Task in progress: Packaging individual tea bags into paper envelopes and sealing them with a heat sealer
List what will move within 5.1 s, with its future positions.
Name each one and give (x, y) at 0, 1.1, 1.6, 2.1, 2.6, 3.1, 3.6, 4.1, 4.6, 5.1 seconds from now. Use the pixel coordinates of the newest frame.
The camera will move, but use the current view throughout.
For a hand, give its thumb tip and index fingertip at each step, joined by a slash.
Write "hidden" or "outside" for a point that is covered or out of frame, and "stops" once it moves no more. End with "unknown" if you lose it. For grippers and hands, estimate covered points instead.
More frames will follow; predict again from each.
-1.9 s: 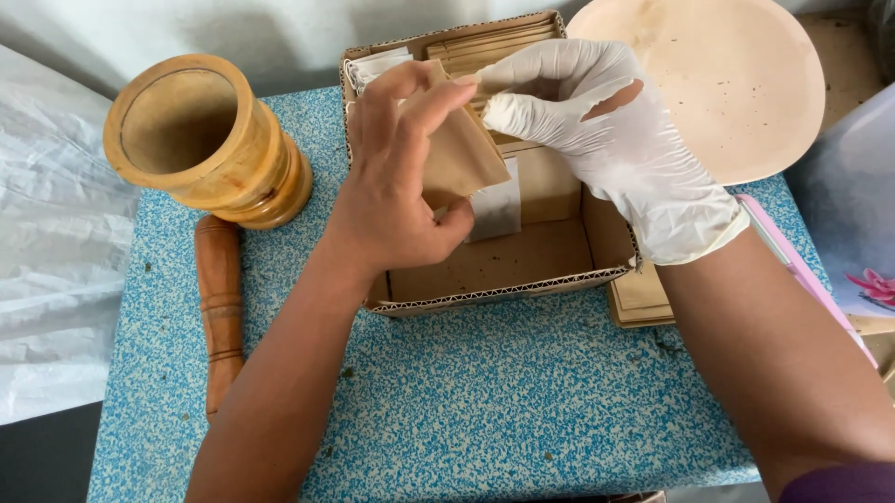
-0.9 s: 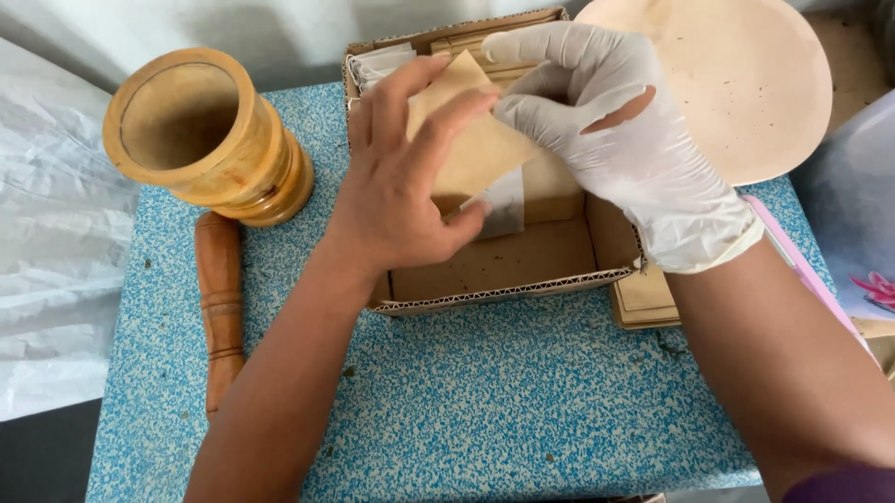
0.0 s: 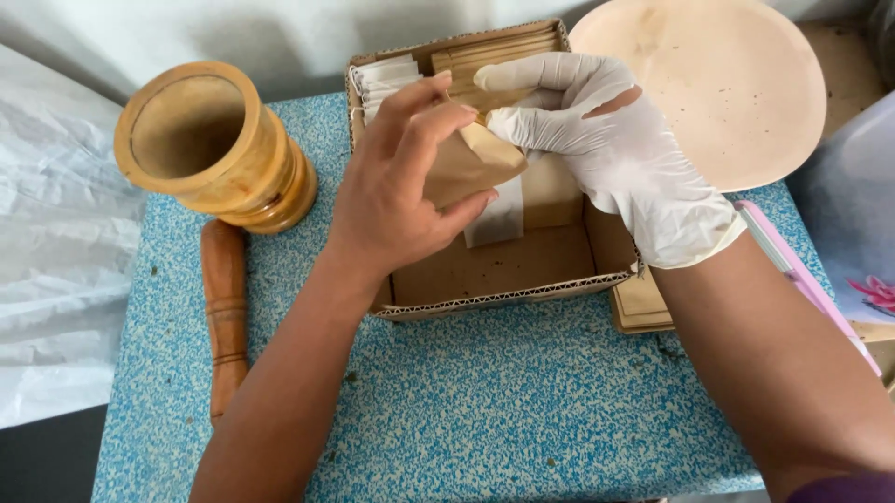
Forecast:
brown paper envelope: (468, 156) (461, 143) (466, 151) (467, 147) (458, 141) (459, 143) (457, 150) (459, 147) (472, 165) (469, 155)
left hand: (496, 196)/(464, 117) (484, 198)/(433, 68) (487, 201)/(444, 72) (477, 200)/(447, 70) (474, 199)/(444, 71) (484, 201)/(441, 69) (484, 207)/(437, 69) (491, 205)/(435, 70) (487, 222)/(463, 95) (480, 216)/(455, 86)
right hand: (495, 121)/(487, 80) (515, 115)/(494, 108) (517, 117)/(489, 123) (496, 119)/(496, 127) (493, 132)/(486, 107) (482, 119)/(482, 121) (478, 128)/(540, 162) (486, 111)/(474, 137) (518, 152)/(496, 139) (518, 139)/(496, 130)

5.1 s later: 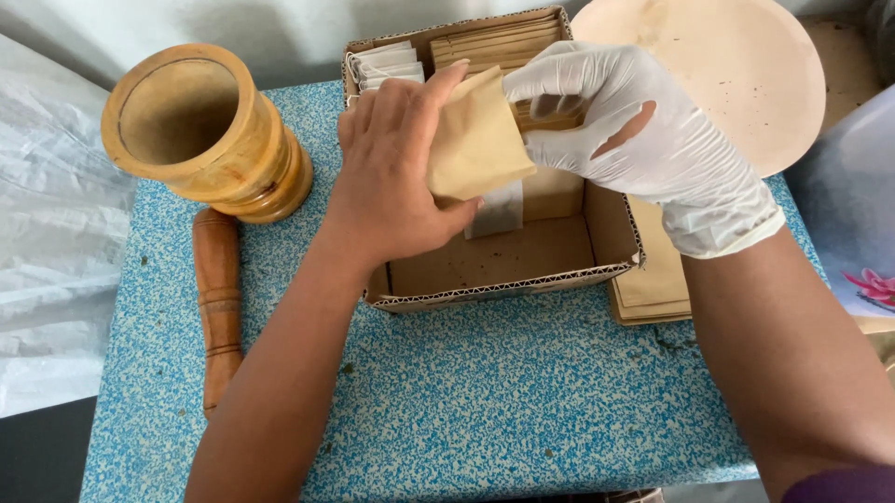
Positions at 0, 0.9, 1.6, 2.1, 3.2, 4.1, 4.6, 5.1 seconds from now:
brown paper envelope: (470, 142) (471, 131) (463, 120) (454, 136) (463, 150) (447, 148) (449, 154) (457, 156)
left hand: (480, 206)/(456, 70) (492, 200)/(447, 62) (491, 190)/(444, 63) (503, 204)/(448, 75) (512, 214)/(455, 83) (496, 199)/(448, 78) (502, 203)/(438, 59) (510, 211)/(453, 73)
right hand: (520, 126)/(498, 117) (531, 108)/(501, 107) (494, 114)/(560, 140) (480, 139)/(532, 165) (490, 127)/(481, 114) (464, 132)/(453, 139) (489, 138)/(453, 137) (481, 162)/(466, 130)

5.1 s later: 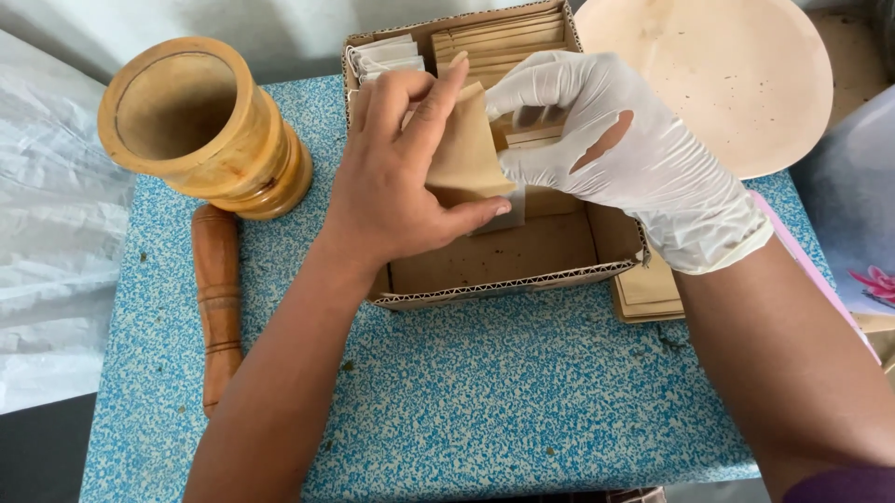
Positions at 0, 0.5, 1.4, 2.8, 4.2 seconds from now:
white tea bag: (506, 214) (506, 214) (515, 97) (485, 65) (486, 103)
left hand: (514, 206)/(457, 65) (509, 194)/(450, 70) (508, 221)/(454, 100) (512, 207)/(443, 74) (513, 217)/(444, 80)
right hand: (485, 156)/(470, 123) (529, 129)/(511, 118) (544, 77)/(556, 86) (510, 98)/(503, 31) (499, 60)/(520, 30)

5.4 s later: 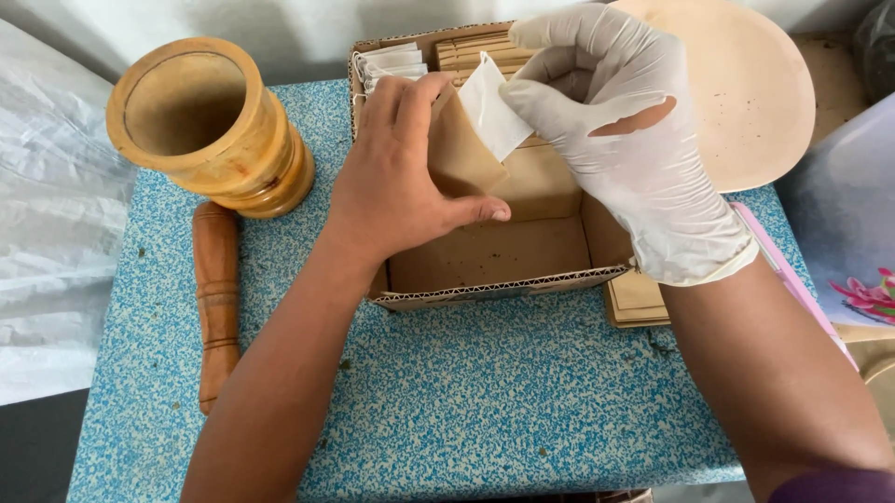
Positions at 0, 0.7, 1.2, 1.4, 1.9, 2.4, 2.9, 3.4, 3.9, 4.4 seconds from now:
white tea bag: (491, 110) (484, 121) (482, 126) (493, 113) (486, 122) (481, 126) hidden hidden hidden hidden
left hand: (512, 217)/(450, 82) (513, 219)/(452, 83) (513, 220)/(451, 86) (505, 221)/(452, 88) (513, 219)/(455, 84) (511, 223)/(453, 88) (513, 220)/(453, 86) (513, 220)/(453, 88) (515, 216)/(454, 88) (494, 193)/(445, 80)
right hand: (512, 87)/(520, 39) (496, 110)/(499, 66) (494, 116)/(491, 73) (508, 93)/(509, 35) (494, 106)/(505, 61) (494, 127)/(496, 75) (486, 144)/(478, 62) (482, 148)/(470, 58) (490, 152)/(476, 52) (484, 138)/(491, 17)

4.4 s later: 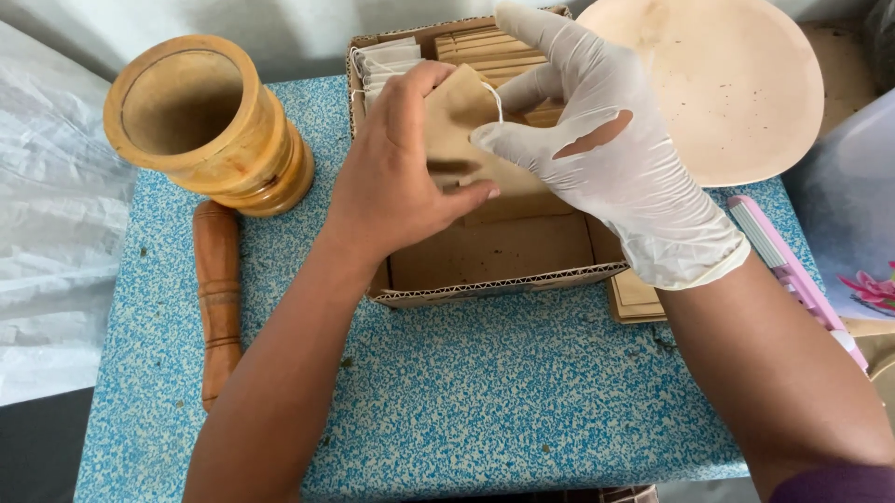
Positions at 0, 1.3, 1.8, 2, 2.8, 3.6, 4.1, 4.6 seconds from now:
brown paper envelope: (459, 129) (467, 120) (469, 107) (467, 108) (467, 111) (466, 112) (464, 108) (449, 132)
left hand: (495, 189)/(445, 75) (479, 183)/(445, 84) (481, 182)/(431, 75) (480, 181)/(428, 73) (484, 184)/(429, 77) (485, 181)/(422, 71) (485, 180)/(422, 75) (521, 202)/(411, 36)
right hand: (485, 133)/(491, 10) (487, 140)/(491, 8) (488, 127)/outside (489, 120)/(493, 11) (492, 117)/(490, 13) (497, 101)/(515, 70) (499, 122)/outside (482, 117)/(472, 25)

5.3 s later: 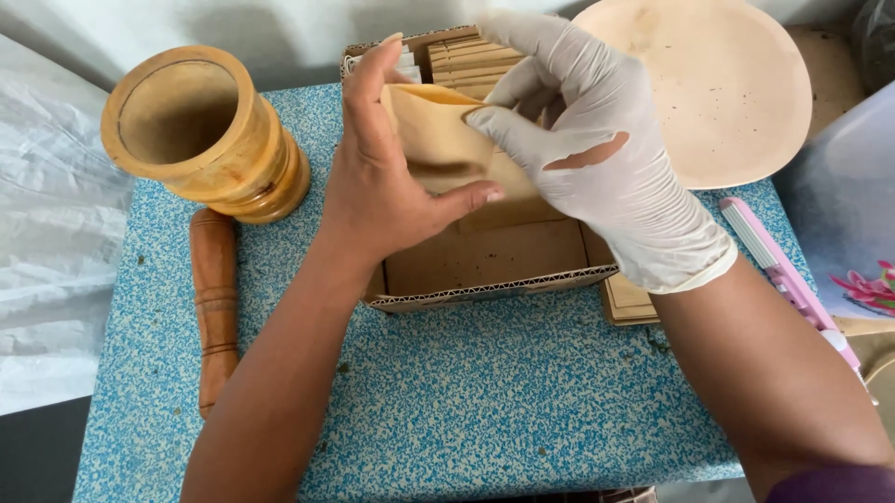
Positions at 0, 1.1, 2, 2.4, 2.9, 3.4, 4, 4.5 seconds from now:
brown paper envelope: (445, 142) (491, 174) (501, 168) (501, 168) (501, 168) (501, 168) (493, 180) (481, 164)
pink heat sealer: (787, 281) (787, 281) (787, 281) (787, 281) (845, 271) (878, 201) (555, 55) (533, 86)
left hand: (503, 195)/(391, 51) (464, 196)/(456, 121) (485, 151)/(451, 76) (653, 180)/(672, 71) (766, 275)/(784, 243) (652, 184)/(658, 119) (483, 174)/(458, 123) (455, 140)/(446, 118)
right hand: (478, 114)/(480, 19) (545, 132)/(508, 79) (545, 125)/(545, 43) (679, 103)/(697, 22) (763, 282)/(788, 233) (797, 230)/(821, 220) (584, 109)/(577, 105) (527, 118)/(515, 52)

